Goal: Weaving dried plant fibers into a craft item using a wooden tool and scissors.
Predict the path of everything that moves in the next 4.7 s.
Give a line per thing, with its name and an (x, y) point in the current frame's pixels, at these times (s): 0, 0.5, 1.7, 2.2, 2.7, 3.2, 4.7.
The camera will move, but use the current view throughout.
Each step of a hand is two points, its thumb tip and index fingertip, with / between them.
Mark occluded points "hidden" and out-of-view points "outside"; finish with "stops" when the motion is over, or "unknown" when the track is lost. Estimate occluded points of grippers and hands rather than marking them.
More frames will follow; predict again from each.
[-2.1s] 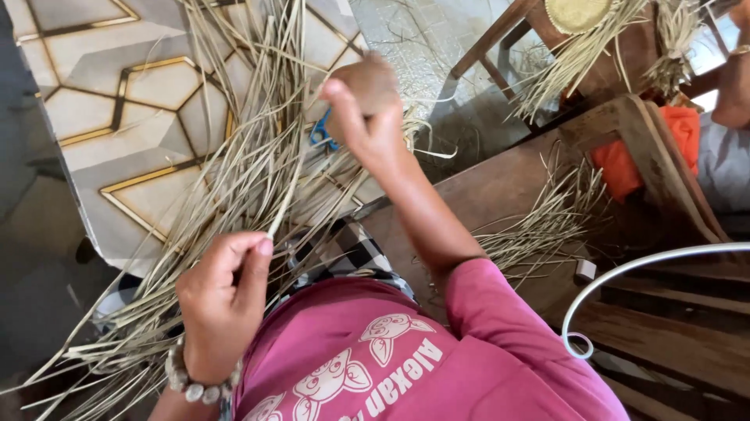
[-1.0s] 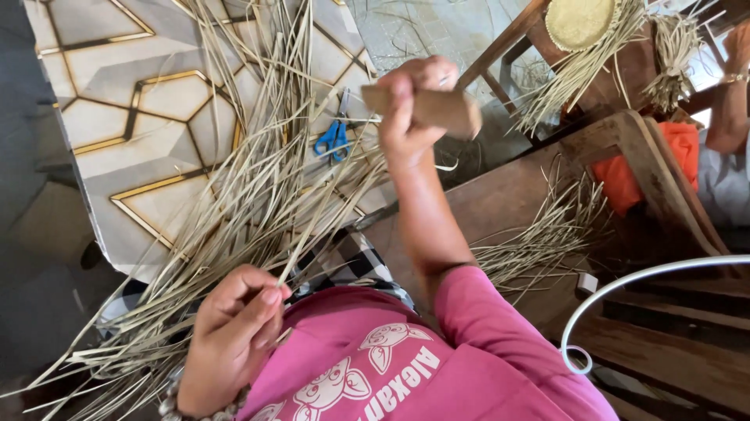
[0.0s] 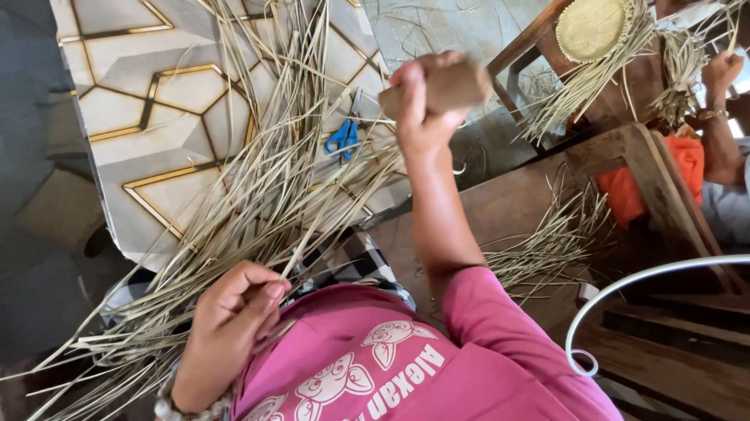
flat wooden scraper tool: (436, 90) (304, 237) (256, 208) (276, 77) (278, 265) (295, 140) (237, 192)
long dried fiber strand: (322, 213) (272, 245) (265, 220) (276, 205) (234, 269) (261, 219) (54, 326)
left hand: (278, 288)/(285, 293) (283, 251)/(277, 259) (269, 232)/(275, 228) (250, 299)/(257, 288) (224, 263)/(233, 266) (244, 290)/(262, 291) (208, 240)/(199, 223)
right hand: (416, 73)/(412, 73) (276, 253)/(268, 227) (251, 210)/(270, 202) (279, 86)/(292, 97) (230, 282)/(226, 256) (276, 116)/(279, 143) (233, 193)/(248, 200)

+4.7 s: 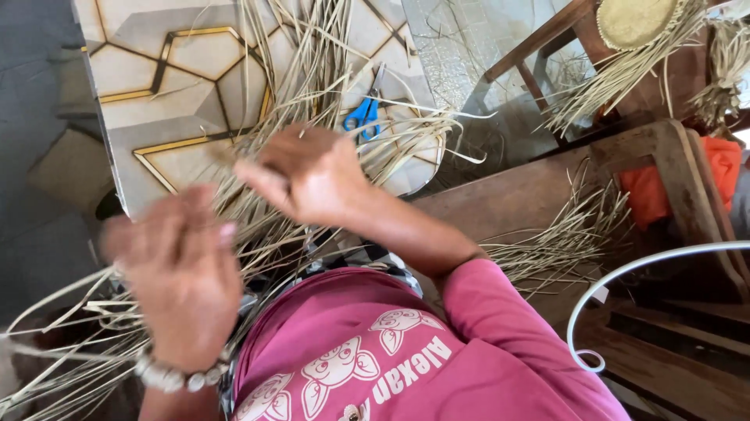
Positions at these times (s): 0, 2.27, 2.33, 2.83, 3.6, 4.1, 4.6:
flat wooden scraper tool: (252, 164) (325, 279) (319, 284) (288, 278) (450, 47) outside (285, 287)
long dried fiber strand: (59, 292) (232, 186) (254, 166) (232, 262) (303, 215) (284, 265) (239, 280)
left hand: (219, 213)/(211, 194) (255, 266)/(270, 275) (251, 268)/(267, 280) (230, 289)/(249, 293) (231, 360)/(241, 352) (150, 416)/(167, 390) (229, 287)/(245, 299)
right hand: (248, 164)/(263, 173) (297, 315)/(248, 267) (296, 323)/(245, 270) (239, 294)/(230, 244) (445, 4)/(415, 8) outside (238, 282)/(223, 269)

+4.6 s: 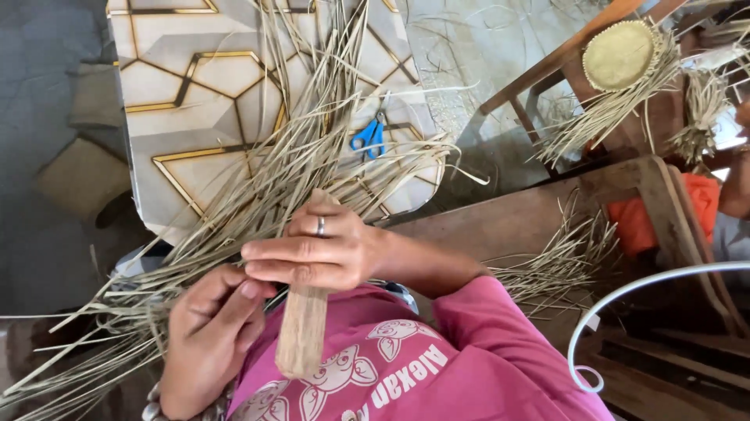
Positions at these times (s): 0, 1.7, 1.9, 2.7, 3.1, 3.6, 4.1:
flat wooden scraper tool: (308, 287) (382, 173) (487, 92) (311, 193) (304, 215) (374, 147) (351, 144)
long dried fiber strand: (265, 278) (274, 210) (203, 178) (269, 236) (275, 227) (215, 181) outside
left hand: (255, 285)/(268, 297) (196, 243)/(203, 251) (47, 243)/(44, 245) (242, 223)/(238, 226) (265, 230)/(263, 226) (52, 218)/(74, 206) (67, 233)/(123, 203)
right hand: (266, 279)/(253, 266) (409, 200)/(407, 192) (457, 92)/(457, 97) (278, 233)/(287, 228) (285, 222)/(286, 215) (359, 158)/(360, 159) (366, 149)/(360, 140)

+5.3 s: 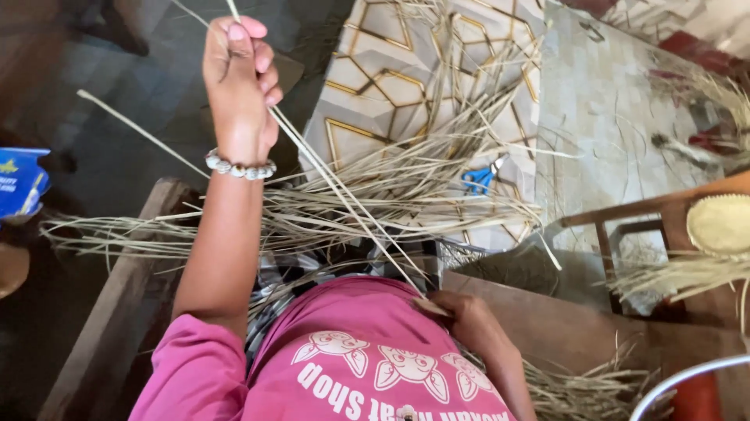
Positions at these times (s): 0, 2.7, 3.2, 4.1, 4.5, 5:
flat wooden scraper tool: (431, 308) (512, 376) (496, 297) (623, 333) (467, 299) (501, 308)
short dried fiber strand: hidden (576, 410) (495, 281) (544, 281) (502, 289) (490, 288)
left hand: (234, 24)/(259, 35) (309, 264)/(339, 243) (454, 300)/(465, 292) (385, 254)/(392, 260) (439, 306)/(434, 307) (437, 312)/(432, 313)
right hand: (420, 311)/(420, 312) (521, 362)/(520, 369) (467, 292)/(475, 288) (628, 309)/(613, 312) (462, 312)/(455, 291) (485, 304)/(476, 308)

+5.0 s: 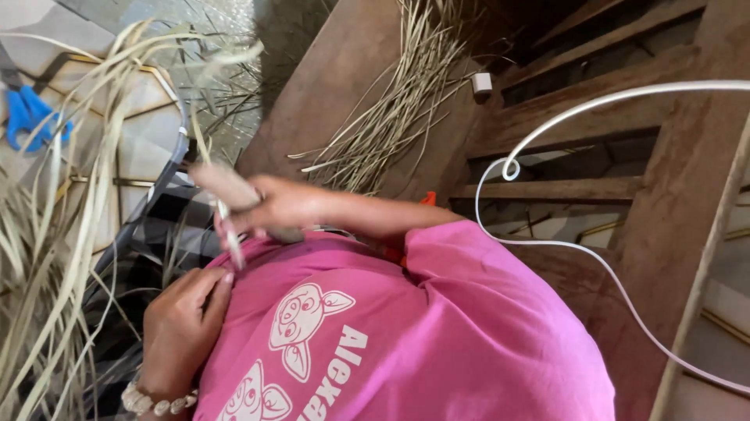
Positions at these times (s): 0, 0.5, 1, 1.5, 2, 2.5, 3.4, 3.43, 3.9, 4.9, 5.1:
flat wooden scraper tool: (244, 201) (456, 99) (377, 145) (302, 143) (330, 144) (321, 151) (346, 141) (347, 140) (322, 146) (300, 155) (303, 155)
short dried fiber strand: (217, 199) (514, 63) hidden hidden hidden hidden hidden hidden hidden hidden hidden
left hand: (227, 281)/(231, 279) (204, 279)/(215, 273) (202, 286)/(213, 279) (178, 307)/(191, 302) (175, 313)/(185, 307) (177, 308)/(187, 303) (175, 306)/(185, 300) (175, 306)/(185, 300) (173, 307)/(183, 301) (167, 318)/(174, 311) (164, 321)/(172, 313)
right hand: (226, 228)/(233, 235) (457, 87)/(455, 90) (363, 150)/(365, 152) (307, 149)/(316, 146) (336, 148)/(332, 144) (328, 147)/(325, 150) (338, 142)/(335, 143) (338, 142)/(335, 143) (339, 161)/(318, 157) (307, 164)/(302, 150) (316, 166)/(316, 156)

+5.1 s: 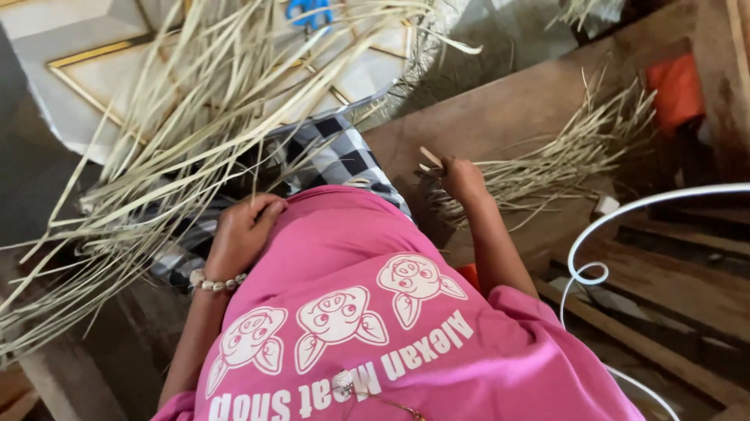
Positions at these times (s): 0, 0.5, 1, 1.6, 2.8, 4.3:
flat wooden scraper tool: (435, 160) (379, 162) (353, 180) (357, 133) (334, 164) (283, 102)
large bundle of long dried fibers: (193, 134) (193, 134) (193, 134) (161, 114) (24, 210) (132, 114)
left hand: (279, 206)/(285, 205) (257, 253)/(272, 233) (224, 207)/(178, 155) (149, 128)/(152, 112) (146, 288)/(97, 237) (149, 87)/(146, 66)
right hand: (438, 175)/(443, 168) (379, 167)/(375, 156) (347, 183)/(338, 173) (353, 141)/(343, 125) (322, 162)/(315, 159) (245, 70)/(242, 74)

